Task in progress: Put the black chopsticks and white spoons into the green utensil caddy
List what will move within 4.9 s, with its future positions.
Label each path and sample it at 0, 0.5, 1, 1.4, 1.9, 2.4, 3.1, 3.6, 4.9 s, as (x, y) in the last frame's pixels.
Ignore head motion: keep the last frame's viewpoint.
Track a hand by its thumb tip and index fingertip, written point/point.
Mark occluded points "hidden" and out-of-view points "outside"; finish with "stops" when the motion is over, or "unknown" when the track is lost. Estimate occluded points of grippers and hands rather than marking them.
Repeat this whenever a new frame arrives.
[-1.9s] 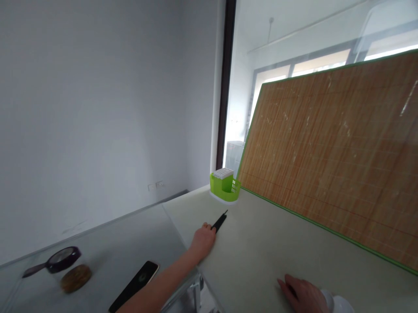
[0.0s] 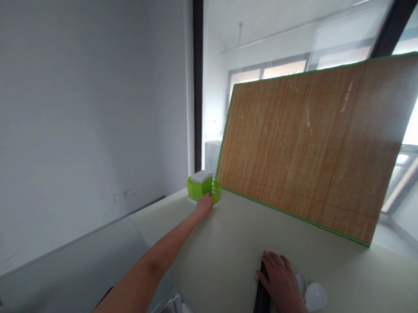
green utensil caddy: (203, 189) (246, 215) (276, 228) stops
pair of black chopsticks: hidden hidden hidden hidden (243, 294) (219, 276) (228, 286) (231, 255) (257, 256)
left hand: (214, 203)/(212, 200) (270, 232)/(266, 230) (302, 262)/(302, 245) (261, 307)/(253, 289) (247, 291)/(247, 282) (226, 271)/(228, 268) (232, 287)/(235, 281) (235, 249)/(235, 250) (261, 254)/(263, 252)

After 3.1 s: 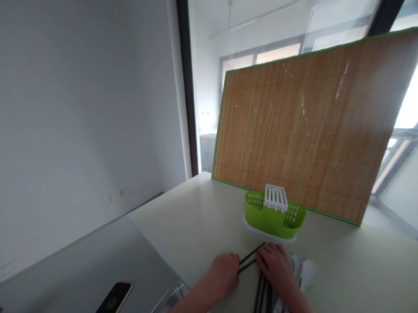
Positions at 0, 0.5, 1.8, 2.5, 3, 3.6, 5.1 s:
pair of black chopsticks: (230, 272) (232, 245) (257, 243) (260, 188) (262, 191) stops
pair of black chopsticks: hidden hidden hidden hidden hidden (262, 272) (233, 245)
left hand: (234, 273)/(237, 267) (235, 239)/(235, 239) (261, 242)/(262, 239) (265, 185)/(261, 185) (262, 193)/(263, 188) (260, 264)/(258, 248) (232, 248)/(237, 244)
right hand: (260, 254)/(259, 259) (255, 255)/(253, 251) (250, 258)/(249, 256) (256, 255)/(251, 252) (257, 255)/(252, 252) (275, 241)/(273, 238) (262, 249)/(259, 244)

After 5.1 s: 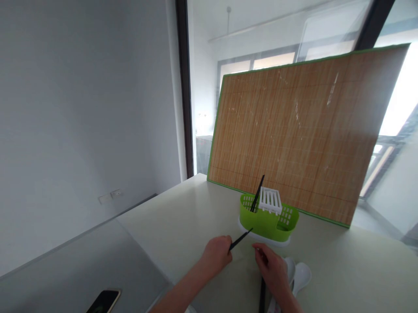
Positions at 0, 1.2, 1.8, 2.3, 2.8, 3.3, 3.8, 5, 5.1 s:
pair of black chopsticks: (227, 249) (250, 243) (252, 180) (254, 191) stops
pair of black chopsticks: (263, 292) (263, 292) (263, 292) (263, 292) (263, 292) (263, 292) (255, 274) (243, 239) (246, 232)
left hand: (226, 252)/(231, 248) (253, 240)/(254, 238) (255, 176)/(253, 173) (258, 187)/(256, 187) (255, 188)/(254, 184) (250, 290)/(253, 282) (247, 288)/(249, 275) (239, 249)/(242, 247) (244, 247)/(248, 244)
right hand: (257, 252)/(253, 247) (246, 259)/(247, 263) (247, 260)/(243, 259) (248, 261)/(243, 262) (250, 256)/(246, 256) (265, 245)/(262, 243) (262, 246)/(259, 245) (243, 276)/(239, 263) (243, 273)/(240, 265)

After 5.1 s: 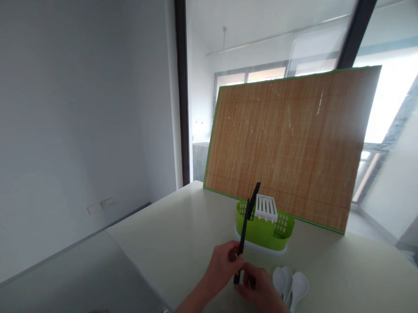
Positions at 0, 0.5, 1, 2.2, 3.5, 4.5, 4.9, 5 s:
pair of black chopsticks: (242, 242) (249, 247) (248, 240) (250, 200) stops
white plastic spoon: (278, 282) (278, 282) (278, 282) (278, 282) (275, 290) (251, 227) (247, 197) (246, 199)
left hand: (241, 258)/(245, 255) (250, 257)/(253, 254) (250, 243)/(252, 241) (252, 198)/(249, 196) (279, 270)/(277, 275) (246, 215)/(248, 213) (245, 184)/(244, 184) (245, 188)/(244, 189)
right hand: (240, 286)/(237, 277) (244, 273)/(242, 276) (245, 271)/(243, 273) (247, 275)/(243, 276) (279, 250)/(276, 255) (249, 270)/(245, 263) (249, 273)/(245, 267) (249, 274)/(244, 267)

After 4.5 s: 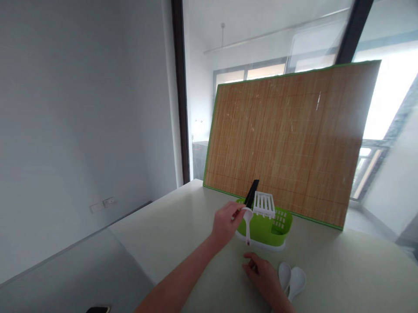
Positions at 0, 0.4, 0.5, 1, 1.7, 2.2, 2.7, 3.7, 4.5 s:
white plastic spoon: (248, 223) (245, 194) (244, 196) (241, 202) stops
white plastic spoon: (284, 278) (284, 278) (284, 278) (284, 278) (284, 278) (285, 282) (263, 247) (246, 252) (249, 206)
left hand: (244, 212)/(246, 209) (243, 181)/(243, 181) (243, 186)/(243, 187) (241, 196)/(240, 193) (295, 268)/(295, 258) (287, 270)/(289, 269) (262, 232)/(263, 233) (243, 235)/(246, 233) (250, 195)/(248, 196)
right hand: (247, 265)/(244, 259) (247, 269)/(243, 263) (247, 269)/(243, 263) (247, 270)/(243, 264) (249, 272)/(249, 255) (249, 273)/(247, 259) (247, 270)/(243, 270) (239, 270)/(239, 273) (240, 277)/(236, 278)

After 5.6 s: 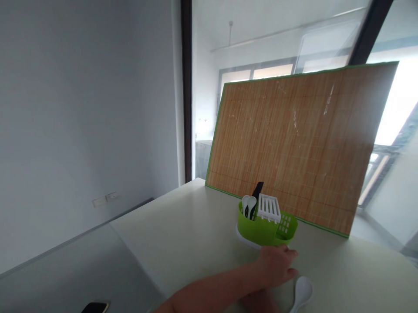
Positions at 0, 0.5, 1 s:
white plastic spoon: (301, 293) (302, 297) (289, 262)

